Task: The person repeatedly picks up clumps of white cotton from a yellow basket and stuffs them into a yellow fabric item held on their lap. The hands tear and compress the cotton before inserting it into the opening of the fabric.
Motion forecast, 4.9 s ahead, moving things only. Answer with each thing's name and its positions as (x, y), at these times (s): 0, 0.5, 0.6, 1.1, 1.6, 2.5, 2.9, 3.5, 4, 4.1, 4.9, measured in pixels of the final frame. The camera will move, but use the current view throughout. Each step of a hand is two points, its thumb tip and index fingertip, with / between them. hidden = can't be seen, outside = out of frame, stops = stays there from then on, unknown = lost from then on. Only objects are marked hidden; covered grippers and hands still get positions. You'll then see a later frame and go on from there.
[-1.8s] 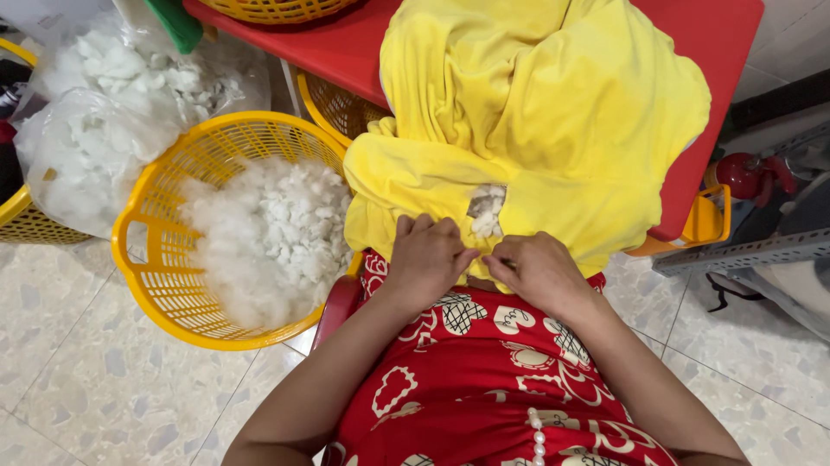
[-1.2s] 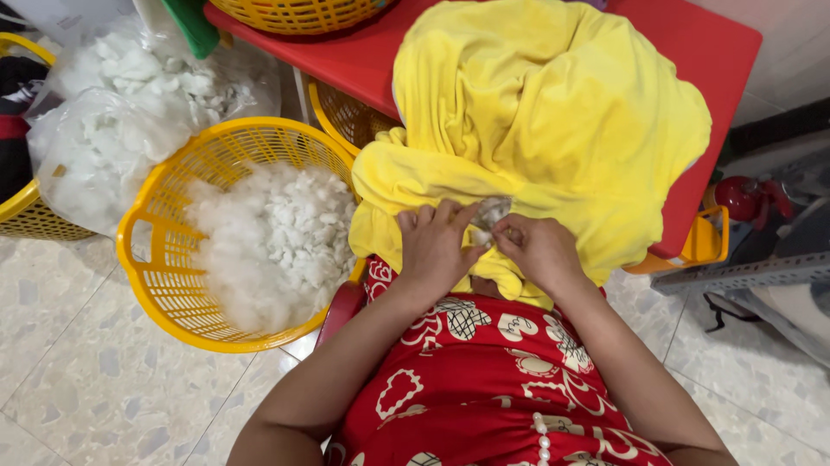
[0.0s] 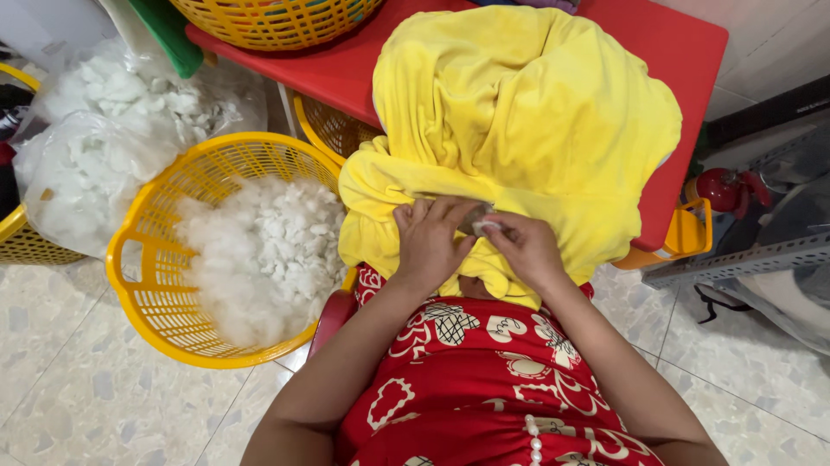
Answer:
small white cotton tuft: (485, 227) (477, 223) (476, 222) (474, 222) (509, 205) (473, 216) (465, 209) (455, 223) (288, 226) hidden hidden
left hand: (473, 240)/(474, 205) (472, 231)/(470, 225) (470, 229)/(470, 222) (463, 224)/(463, 221) (420, 204)/(420, 203) (469, 207)/(469, 209) (429, 197)/(433, 205) (453, 207)/(462, 215) (270, 195)/(278, 198) (263, 211)/(258, 222) (469, 248)/(449, 192)
right hand: (487, 233)/(482, 219) (488, 227)/(491, 222) (487, 225)/(488, 223) (487, 222)/(492, 226) (529, 202)/(532, 207) (475, 236)/(477, 203) (502, 213)/(492, 217) (449, 254)/(464, 176) (475, 235)/(477, 183) (481, 233)/(477, 197) (498, 239)/(507, 199)

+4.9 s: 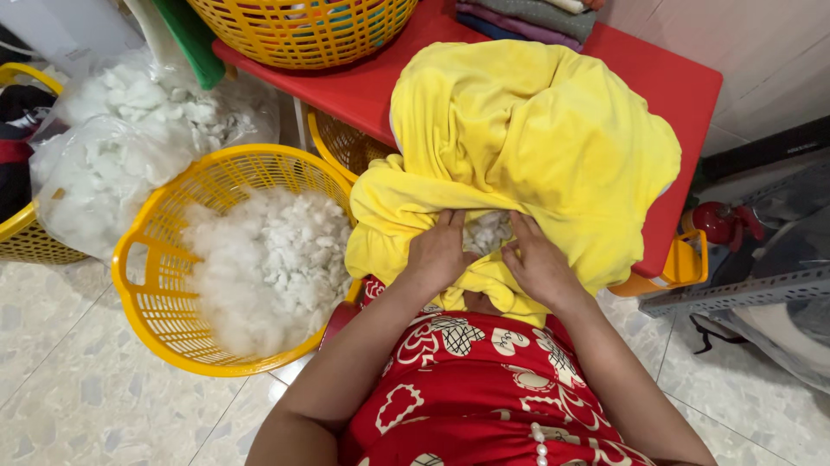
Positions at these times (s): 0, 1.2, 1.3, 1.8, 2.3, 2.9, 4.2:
left hand: (475, 259)/(458, 205) (471, 271)/(458, 203) (477, 269)/(461, 204) (462, 226)/(462, 224) (457, 221)/(456, 217) (455, 217)/(458, 209) (489, 244)/(482, 221)
right hand: (503, 252)/(514, 214) (494, 235)/(495, 224) (498, 231)/(499, 219) (484, 234)/(485, 226) (473, 243)/(472, 227) (495, 221)/(492, 219) (487, 226)/(484, 226)

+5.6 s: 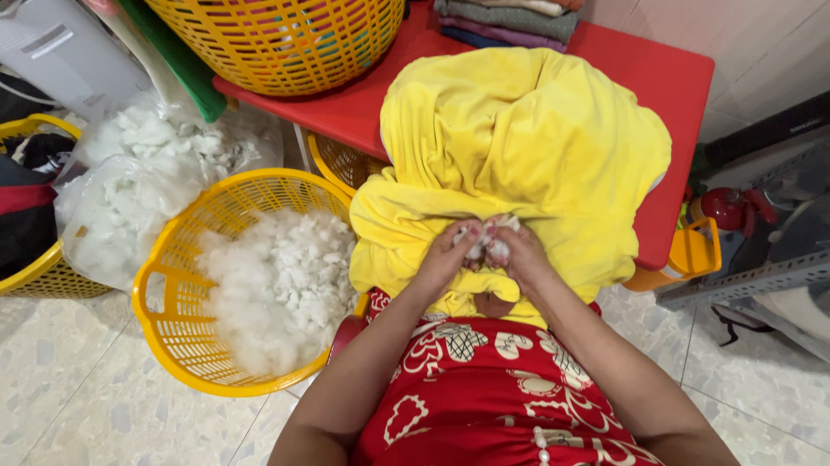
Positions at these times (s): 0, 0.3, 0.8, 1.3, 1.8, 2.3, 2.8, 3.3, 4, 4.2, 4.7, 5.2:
lumpy white cotton clump: (486, 241) (483, 237) (487, 237) (478, 239) (471, 233) (470, 237) (464, 234) (500, 227) (512, 219) (507, 228) (506, 235) (511, 238)
left hand: (476, 231)/(482, 224) (482, 237)/(482, 227) (468, 239)/(467, 225) (480, 243)/(478, 236) (471, 236)/(471, 234) (464, 240)/(466, 231) (433, 245)/(431, 227) (329, 269)/(279, 265) (508, 248)/(474, 192) (511, 256)/(480, 203) (489, 248)/(476, 220) (452, 232)/(444, 224)
right hand: (495, 229)/(489, 232) (491, 232)/(483, 233) (509, 228)/(497, 219) (494, 226)/(471, 218) (479, 237)/(469, 213) (478, 235)/(466, 226) (475, 231)/(468, 225) (499, 227)/(485, 222) (522, 210)/(507, 196) (518, 213)/(500, 201) (519, 218)/(510, 218) (540, 218)/(542, 225)

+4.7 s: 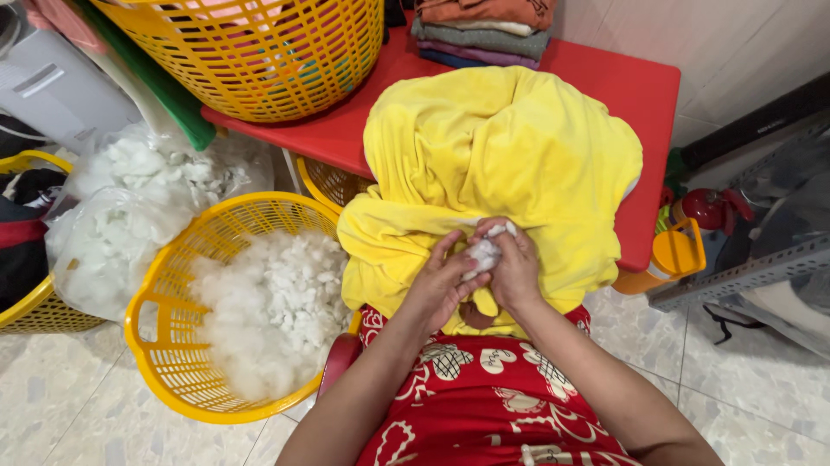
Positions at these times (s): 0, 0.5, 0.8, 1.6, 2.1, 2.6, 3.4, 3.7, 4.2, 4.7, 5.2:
yellow plush fabric cover: (490, 197) (490, 197) (490, 197) (490, 197) (490, 197) (490, 197) (508, 202) (502, 189) (492, 196) (492, 188) (506, 198)
lumpy white cotton clump: (485, 251) (491, 254) (492, 251) (355, 220) hidden hidden hidden hidden hidden hidden hidden
left hand: (469, 265)/(457, 238) (434, 250)/(426, 243) (442, 248)/(443, 234) (288, 269)/(281, 263) (295, 311)/(265, 313) (324, 290)/(288, 261) (461, 303)/(448, 233) (479, 307)/(467, 240) (476, 268)/(477, 266) (507, 243)/(510, 244) (518, 234)/(514, 228)
right hand: (495, 234)/(486, 235) (517, 234)/(518, 241) (513, 233)/(515, 239) (351, 226)/(357, 232) (299, 272)/(315, 247) (413, 286)/(409, 280) (487, 292)/(507, 235) (513, 294)/(521, 252) (515, 308)/(532, 259) (538, 290)/(593, 230) (566, 249)/(604, 206)

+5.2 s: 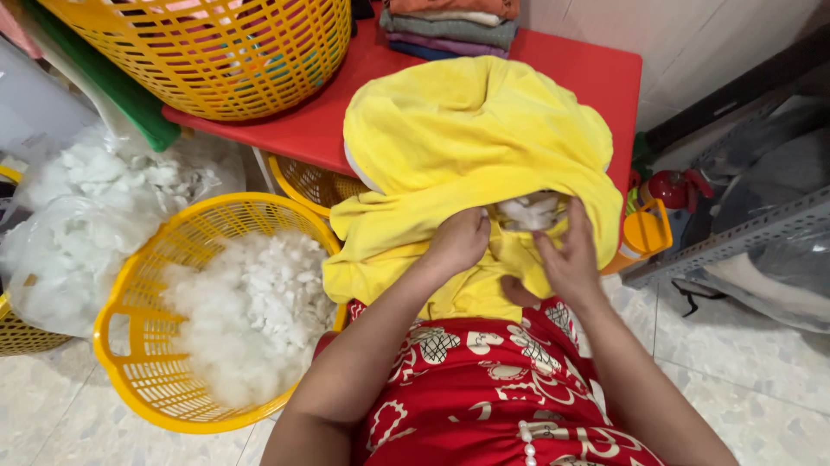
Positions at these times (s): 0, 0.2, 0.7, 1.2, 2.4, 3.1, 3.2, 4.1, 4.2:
white cotton wad: (529, 212) (529, 212) (529, 212) (529, 212) (431, 253) (439, 253) (438, 252) (419, 263) (416, 263)
left hand: (487, 218)/(483, 211) (473, 237)/(472, 233) (411, 267)/(420, 241) (426, 245)/(421, 228) (431, 250)/(428, 245) (425, 258)/(412, 258) (415, 255)/(404, 257) (440, 263)/(434, 248) (435, 257)/(431, 245)
right hand: (535, 229)/(570, 183) (546, 252)/(565, 216) (497, 281)/(492, 214) (474, 302)/(445, 270) (437, 264)/(439, 244) (449, 259)/(458, 257) (458, 253)/(466, 251) (441, 272)/(436, 246) (441, 266)/(440, 249)

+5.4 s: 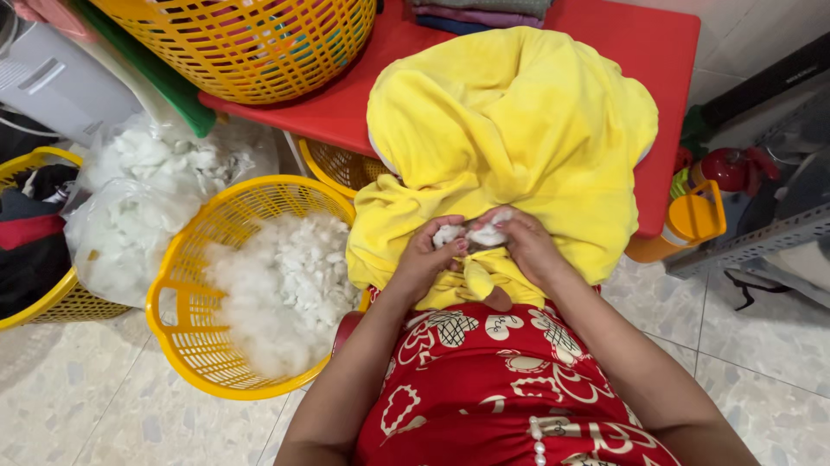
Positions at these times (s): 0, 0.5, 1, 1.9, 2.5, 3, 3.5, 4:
white cotton wad: (471, 234) (464, 232) (462, 234) (452, 224) (466, 238) stops
left hand: (459, 246)/(459, 225) (461, 242)/(459, 231) (463, 243)/(459, 230) (426, 226)/(420, 225) (464, 245)/(461, 236) (450, 244)/(444, 246) (476, 244)/(474, 231) (468, 243)/(473, 232)
right hand: (500, 226)/(487, 222) (485, 225)/(473, 213) (474, 237)/(468, 225) (541, 208)/(530, 208) (475, 244)/(469, 234) (497, 224)/(487, 228) (482, 237)/(478, 221) (478, 237)/(466, 227)

